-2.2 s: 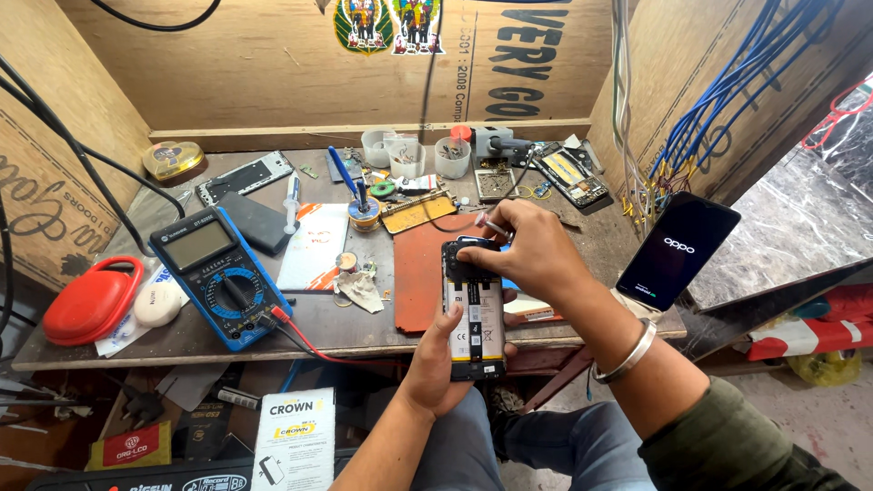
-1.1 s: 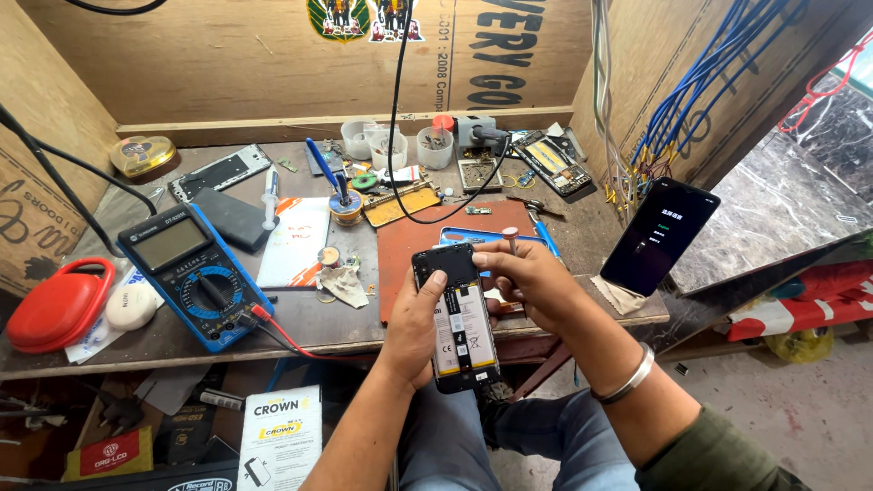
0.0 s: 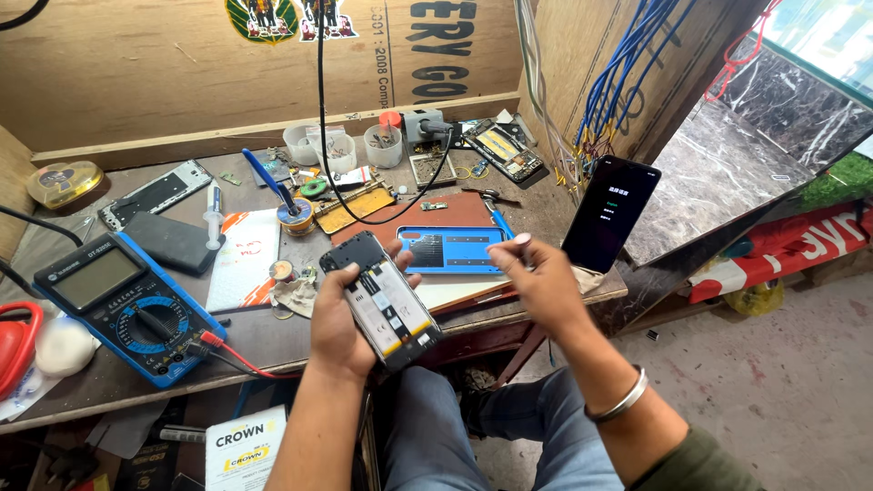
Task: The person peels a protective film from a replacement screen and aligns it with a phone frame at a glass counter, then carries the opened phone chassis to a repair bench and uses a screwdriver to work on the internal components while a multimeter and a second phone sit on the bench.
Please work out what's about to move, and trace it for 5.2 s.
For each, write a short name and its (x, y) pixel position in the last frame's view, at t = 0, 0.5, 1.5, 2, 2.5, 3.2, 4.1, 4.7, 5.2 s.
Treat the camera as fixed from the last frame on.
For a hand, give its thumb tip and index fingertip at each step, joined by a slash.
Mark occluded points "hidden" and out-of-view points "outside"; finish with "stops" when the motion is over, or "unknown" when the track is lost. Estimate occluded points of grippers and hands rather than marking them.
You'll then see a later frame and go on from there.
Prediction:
opened phone chassis with exposed battery: (381, 301) (380, 291) (405, 307) stops
silver precision screwdriver with pink cap: (516, 248) (541, 216) (516, 210) (464, 203) (460, 204) (460, 205) (418, 237) (424, 215) (428, 213)
left hand: (354, 270)/(390, 246) (352, 259)/(383, 241) (396, 267)/(419, 247) (405, 269)/(425, 243) stops
right hand: (495, 254)/(491, 253) (538, 222)/(571, 172) (506, 211)/(547, 168) (453, 201)/(490, 158) (448, 202)/(484, 158) (448, 201)/(485, 158) (410, 243)/(416, 212) (424, 218)/(429, 193) (431, 213)/(439, 184)

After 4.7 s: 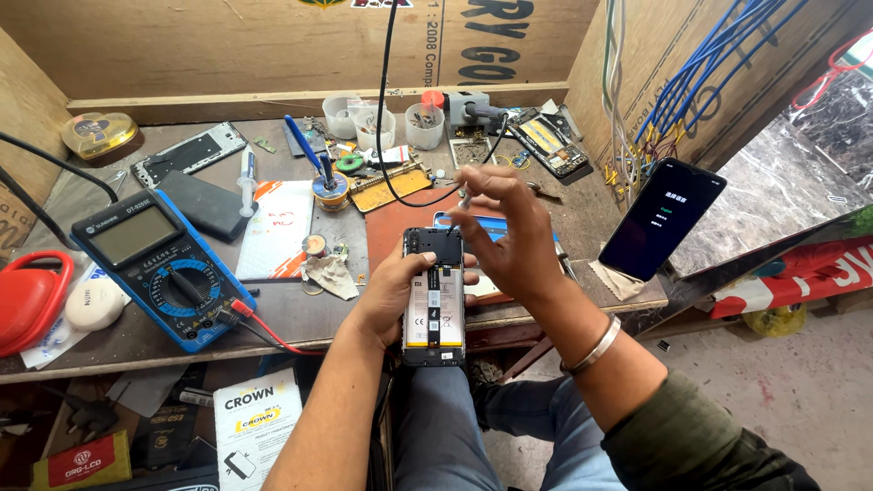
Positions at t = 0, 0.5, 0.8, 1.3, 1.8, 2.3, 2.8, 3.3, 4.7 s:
silver precision screwdriver with pink cap: (464, 202) (467, 200) (503, 190) (580, 231) (576, 234) (551, 214) (550, 206) (557, 197) (484, 202)
left hand: (432, 254)/(449, 231) (432, 254)/(451, 232) (423, 254)/(452, 239) (410, 239)/(451, 245) (412, 239)/(450, 244) (420, 243)/(453, 242) (420, 241)/(456, 246) (420, 242)/(456, 246) (409, 227)/(462, 234)
right hand: (462, 205)/(471, 180) (469, 201)/(482, 171) (491, 208)/(537, 146) (566, 245)/(613, 200) (563, 248)/(611, 201) (537, 225)/(592, 172) (535, 208)/(542, 200) (540, 199)/(555, 167) (470, 217)/(521, 155)

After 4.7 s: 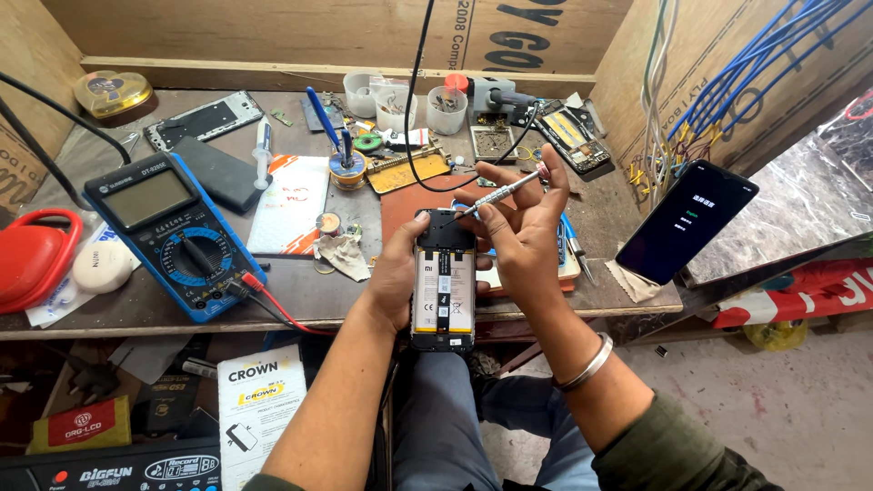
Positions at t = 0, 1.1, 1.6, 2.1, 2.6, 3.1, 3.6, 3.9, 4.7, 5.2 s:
silver precision screwdriver with pink cap: (502, 192) (494, 195) (452, 205) (460, 203) (472, 198) (571, 214) (569, 213) (555, 195) (500, 182) (475, 200)
left hand: (423, 213)/(475, 223) (428, 216)/(473, 225) (423, 215)/(457, 209) (426, 217)/(473, 232) (426, 218)/(468, 225) (423, 216)/(469, 227) (424, 217)/(468, 227) (428, 219)/(470, 223) (433, 218)/(482, 220) (430, 221)/(479, 235)
right hand: (486, 206)/(543, 147) (477, 210)/(534, 150) (447, 214)/(445, 180) (465, 197)/(476, 165) (464, 216)/(492, 149) (565, 224)/(617, 171) (559, 226)/(605, 171) (542, 205)/(611, 155) (484, 194)/(542, 139) (469, 197)/(496, 173)

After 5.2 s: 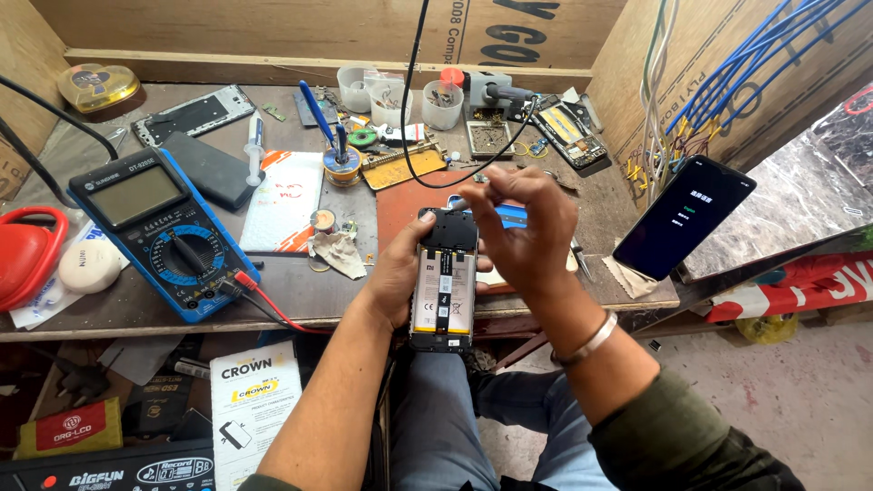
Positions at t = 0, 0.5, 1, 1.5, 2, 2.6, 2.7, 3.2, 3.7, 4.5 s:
silver precision screwdriver with pink cap: (472, 196) (472, 197) (543, 174) (555, 205) (555, 204) (505, 201) stops
left hand: (426, 217)/(475, 231) (416, 214)/(472, 226) (412, 215)/(468, 222) (407, 215)/(463, 224) (407, 214)/(464, 221) (415, 211)/(478, 214) (418, 211)/(477, 212) (416, 212)/(475, 214) (450, 243)/(476, 216) (436, 245)/(468, 221)
right hand: (466, 193)/(493, 169) (475, 180)/(501, 162) (524, 191)/(585, 137) (544, 219)/(590, 168) (545, 214)/(590, 164) (487, 215)/(542, 158) stops

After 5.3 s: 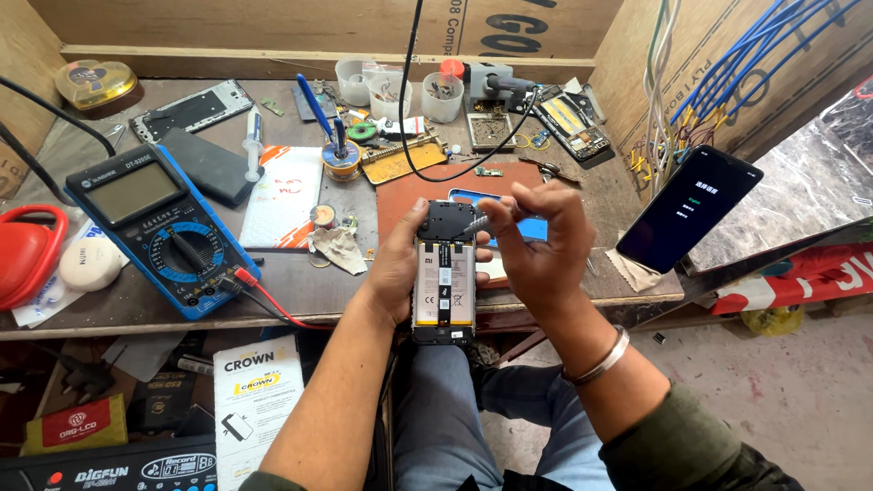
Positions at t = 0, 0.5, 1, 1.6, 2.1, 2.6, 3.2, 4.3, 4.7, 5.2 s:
silver precision screwdriver with pink cap: (482, 221) (480, 212) (590, 198) (560, 210) (520, 208) (496, 206) (496, 206) (487, 208) (461, 212) (452, 209)
left hand: (417, 200)/(477, 219) (415, 199)/(474, 212) (394, 208)/(457, 203) (404, 211)/(464, 212) (411, 210)/(472, 208) (413, 209)/(468, 208) (413, 206)/(470, 208) (423, 226)/(457, 226) (423, 227)/(466, 217) (422, 229)/(460, 229)
right hand: (481, 213)/(511, 186) (482, 207)/(504, 180) (576, 206)/(645, 156) (548, 222)/(598, 172) (505, 220)/(568, 173) (481, 219)/(534, 172) (483, 221)/(534, 173) (470, 226)/(522, 174) (441, 229)/(479, 185) (452, 220)/(476, 181)

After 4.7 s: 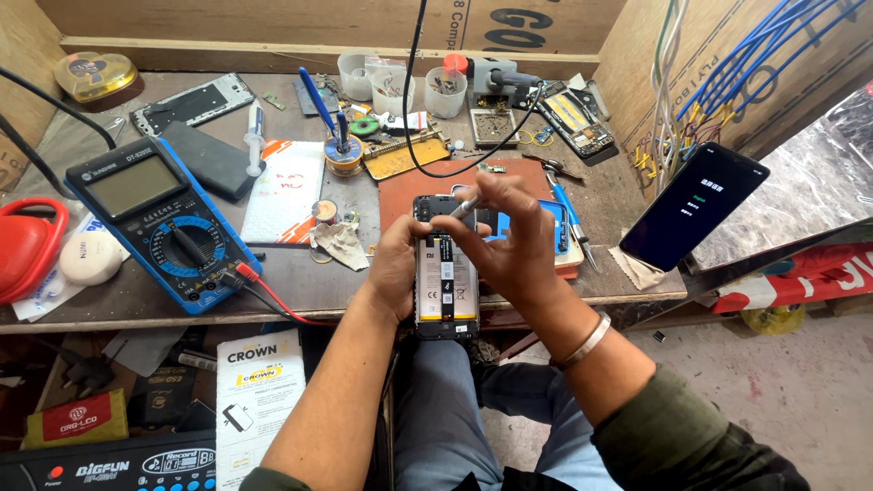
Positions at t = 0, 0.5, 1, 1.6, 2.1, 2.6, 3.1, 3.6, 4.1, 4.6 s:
silver precision screwdriver with pink cap: (464, 209) (455, 205) (464, 200) (456, 199) (568, 202) (554, 198) (503, 180) (485, 177) (484, 175) (439, 195)
left hand: (425, 223)/(468, 214) (424, 225)/(462, 225) (416, 199)/(472, 204) (416, 207)/(471, 217) (410, 205)/(467, 211) (409, 208)/(465, 211) (415, 203)/(477, 213) stops
right hand: (443, 225)/(483, 181) (454, 216)/(479, 177) (455, 209)/(485, 179) (446, 220)/(477, 168) (557, 210)/(615, 164) (543, 207)/(598, 158) (489, 190)/(556, 136) (468, 193)/(527, 135) (464, 192)/(523, 134) (438, 196)/(449, 176)

